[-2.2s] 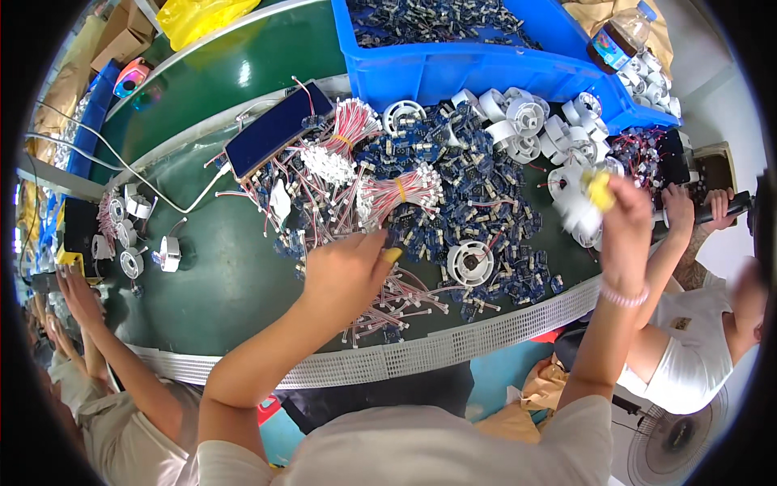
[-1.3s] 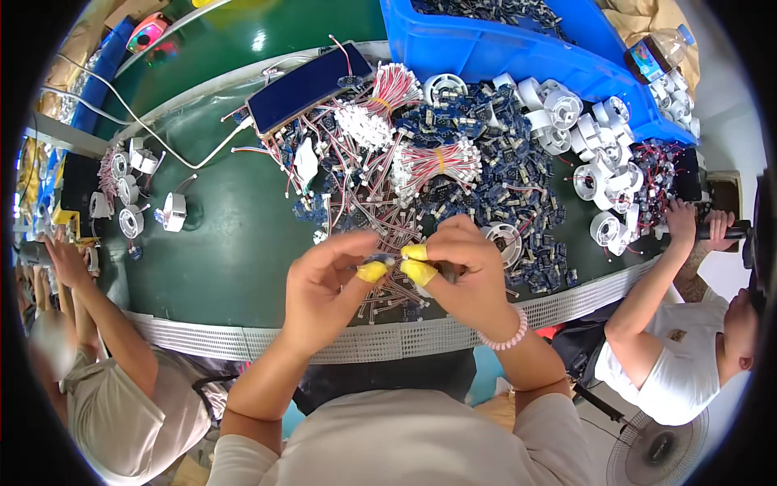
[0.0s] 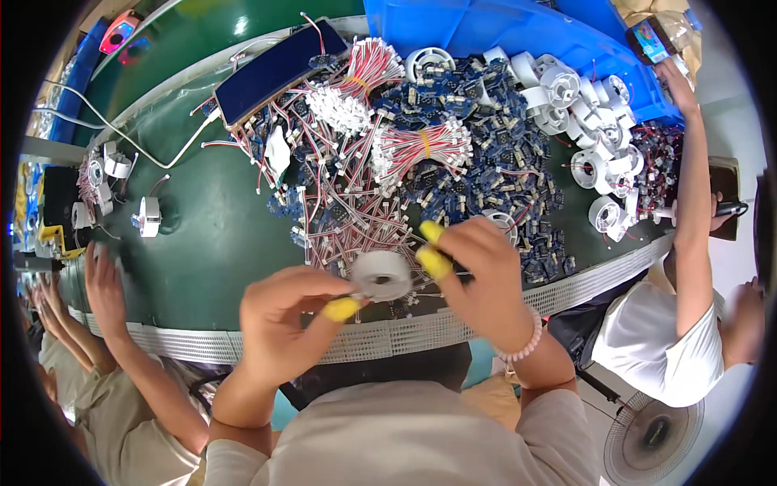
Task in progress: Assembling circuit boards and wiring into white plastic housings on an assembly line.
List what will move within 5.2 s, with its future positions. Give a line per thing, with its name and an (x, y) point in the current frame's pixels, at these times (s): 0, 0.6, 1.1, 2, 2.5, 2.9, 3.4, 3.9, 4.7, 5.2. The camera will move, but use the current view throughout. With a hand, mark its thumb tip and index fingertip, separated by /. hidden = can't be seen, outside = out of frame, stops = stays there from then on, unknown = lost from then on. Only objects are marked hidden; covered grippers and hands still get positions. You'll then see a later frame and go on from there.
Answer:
white round plastic housing: (381, 275) (366, 244) (360, 226) (427, 246) (399, 241) (397, 237) (398, 235) (378, 280) (163, 197) (143, 179)
white round plastic housing: (586, 169) (586, 169) (586, 169) (586, 169) (586, 169) (586, 169) (586, 169) (586, 169) (588, 169) (505, 301)
small blue circuit board: (344, 299) (335, 244) (319, 234) (404, 263) (394, 254) (387, 248) (376, 247) (363, 336) hidden hidden
red and white connector wire: hidden hidden (451, 227) (444, 273) (435, 263) (429, 255) (418, 257) (413, 323) hidden hidden
left hand: (346, 301)/(350, 282) (342, 256)/(338, 232) (326, 246)/(322, 214) (397, 276)/(413, 243) (390, 274)/(398, 249) (381, 264)/(390, 239) (372, 261)/(382, 235) (355, 334)/(371, 325) (231, 231)/(218, 197) (452, 223)/(453, 204)
right hand: (423, 270)/(424, 247) (425, 248)/(430, 230) (493, 239)/(509, 212) (457, 283)/(459, 249) (423, 266)/(420, 255) (420, 258)/(419, 241) (404, 261)/(409, 241) (391, 335)/(395, 321) (602, 168)/(602, 157) (542, 294)/(540, 280)

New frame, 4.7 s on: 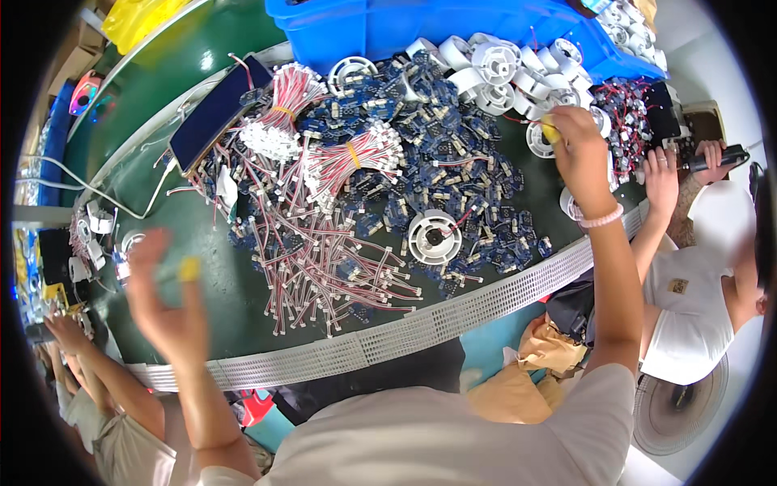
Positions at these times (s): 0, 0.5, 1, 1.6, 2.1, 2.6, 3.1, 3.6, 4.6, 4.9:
white round plastic housing: (134, 247) (115, 234) (115, 234) hidden hidden hidden hidden hidden hidden hidden
white round plastic housing: (541, 137) (451, 299) (380, 261) (387, 255) (349, 236) (348, 271) hidden hidden (255, 248) (314, 263)
small blue circuit board: hidden hidden (340, 239) (353, 246) (327, 249) (301, 252) (322, 254) (295, 258) (234, 266) (299, 275)
left hand: (192, 268)/(173, 240) (399, 223)/(396, 205) (331, 270)/(323, 237) (349, 269)/(336, 245) (309, 265)/(293, 243) (296, 271)/(284, 241) (308, 276)/(304, 252) (325, 292)/(330, 281) (215, 284)/(207, 255) (274, 288)/(276, 277)
right hand: (557, 133)/(553, 121) (493, 282)/(488, 268) (392, 261)/(387, 241) (370, 267)/(368, 237) (345, 271)/(335, 261) (342, 261)/(337, 243) (331, 275)/(324, 260) (349, 310)/(348, 288) (413, 267)/(396, 237) (418, 255)/(403, 213)

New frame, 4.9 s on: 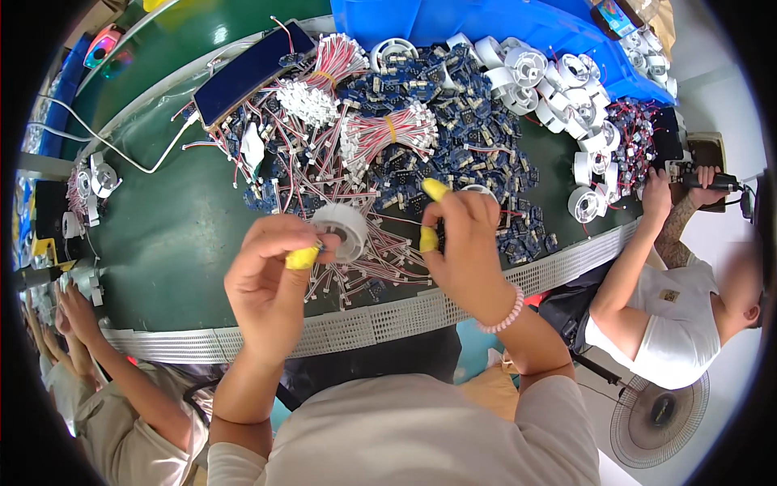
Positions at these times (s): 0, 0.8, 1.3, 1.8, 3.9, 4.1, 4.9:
white round plastic housing: (339, 232) (354, 219) (363, 212) (360, 210) (147, 176) stops
white round plastic housing: hidden hidden hidden hidden hidden (562, 160) (459, 191)
small blue circuit board: (314, 247) (319, 231) (321, 224) (312, 232) (76, 269) (76, 269) hidden
red and white connector wire: (398, 220) (378, 222) (364, 224) (369, 235) (71, 218) (71, 218) hidden
left hand: (303, 250)/(308, 238) (364, 232)/(374, 212) (334, 234)/(338, 204) (330, 240)/(332, 215) (388, 218)/(377, 210) (403, 205)/(395, 195) (327, 238)/(331, 215)
right hand: (436, 237)/(430, 193) (399, 247)/(401, 217) (389, 241)/(389, 228) (361, 243)/(360, 229) unknown

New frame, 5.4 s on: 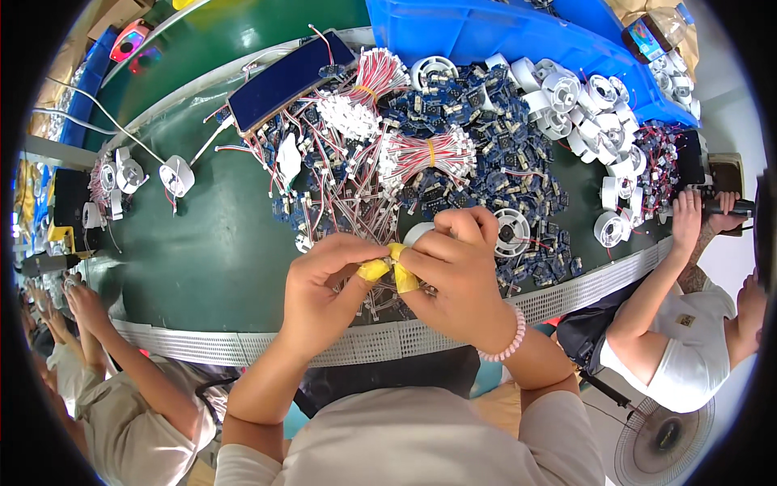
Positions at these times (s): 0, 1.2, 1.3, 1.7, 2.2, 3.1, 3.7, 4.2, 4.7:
white round plastic housing: (420, 238) (426, 247) (424, 253) (422, 268) (297, 180) (394, 227) (381, 225) (397, 228) (386, 234)
small blue circuit board: (380, 259) (385, 267) (387, 271) (348, 244) (294, 204) (363, 227) (359, 237) (384, 239) (380, 253)
red and white connector wire: hidden hidden hidden hidden hidden hidden (452, 198) (415, 237) (427, 258)
left hand: (373, 267)/(385, 249) (379, 278)/(390, 257) (382, 285)/(391, 263) (383, 280)/(392, 265) (288, 210)/(284, 188) (364, 242)/(357, 215) (361, 249)/(355, 225) (384, 259)/(385, 223) (376, 264)/(381, 239)
right hand: (404, 275)/(401, 259) (408, 285)/(411, 266) (409, 289)/(413, 269) (406, 295)/(414, 281) (392, 251)/(408, 242) (420, 245)/(424, 224) (458, 232)/(465, 199) (420, 262)/(415, 239) (412, 267)/(411, 252)

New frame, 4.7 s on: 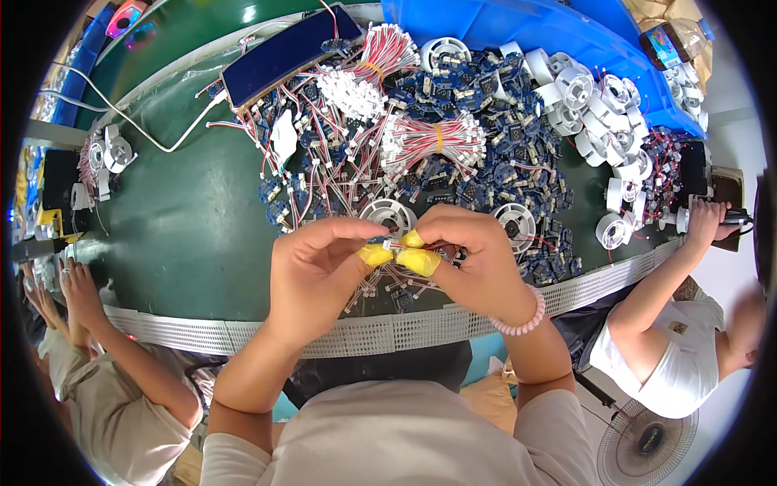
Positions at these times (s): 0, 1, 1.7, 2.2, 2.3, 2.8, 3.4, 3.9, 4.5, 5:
white round plastic housing: (387, 222) (243, 228) (170, 186) (170, 186) (170, 186) (170, 186) (170, 186) (170, 186) hidden hidden
white round plastic housing: (511, 228) (511, 228) (511, 228) (511, 228) (518, 227) (421, 256) hidden hidden (180, 207) (154, 225)
small blue circuit board: (380, 243) (178, 234) (161, 184) (161, 184) (161, 184) (161, 184) (161, 184) hidden hidden hidden
small blue circuit board: hidden hidden hidden (287, 230) (269, 216) (362, 236) hidden hidden (163, 213) (176, 257)
red and white connector wire: hidden hidden hidden hidden (275, 170) hidden hidden hidden (194, 181) (154, 226)
left hand: (374, 253)/(382, 227) (192, 243)/(183, 223) (382, 261)/(381, 250) (290, 236)/(283, 213) (267, 233)/(264, 212) (361, 250)/(365, 227) (363, 253)/(380, 243) (378, 249)/(392, 242) (157, 224)/(150, 214) (435, 223)/(452, 204)
right hand: (412, 258)/(413, 242) (436, 235)/(427, 218) (470, 240)/(472, 212) (536, 253)/(537, 238) (537, 239)/(534, 224) (426, 249)/(426, 227) (407, 257)/(392, 238) (405, 273)/(402, 225) (604, 83)/(608, 76) (517, 227)/(525, 205)

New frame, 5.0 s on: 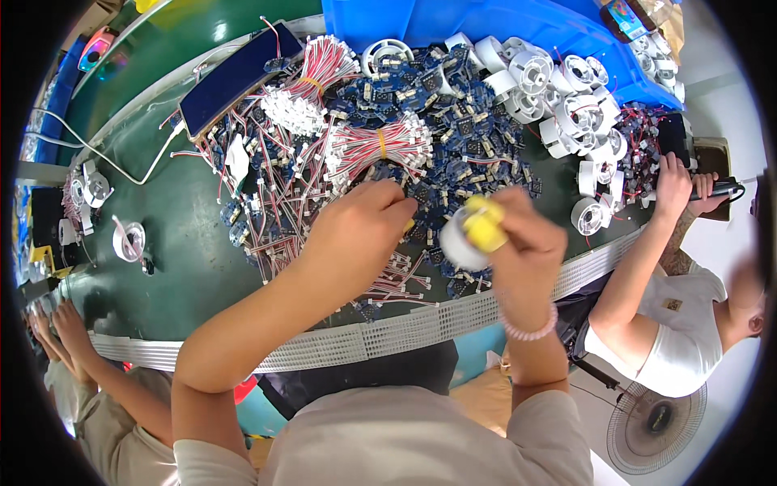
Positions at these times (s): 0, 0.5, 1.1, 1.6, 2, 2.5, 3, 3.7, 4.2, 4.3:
white round plastic housing: (464, 241) (416, 252) (375, 239) (386, 262) (361, 241) (335, 213) (367, 235) (347, 232) hidden hidden
small blue circuit board: hidden hidden (336, 261) (357, 275) (313, 255) (320, 244) (360, 262) (371, 270) (359, 258) (360, 255)
red and white connector wire: hidden hidden hidden hidden hidden (393, 263) (392, 259) (399, 258) (358, 235) (362, 234)
left hand: (391, 229)/(406, 208) (359, 231)/(364, 213) (331, 272)/(334, 246) (343, 281)/(354, 262) (310, 262)/(305, 242) (308, 240)/(320, 226) (357, 272)/(368, 248) (359, 276)/(369, 254) (351, 265)/(361, 247) (354, 265)/(365, 241)
right hand: (473, 225)/(478, 202) (422, 256)/(421, 237) (375, 277)/(358, 251) (385, 299)/(372, 267) (455, 237)/(454, 202) (430, 275)/(419, 257) (418, 267)/(417, 253) (405, 253)/(404, 239) (388, 270)/(380, 247) (387, 267)/(381, 246)

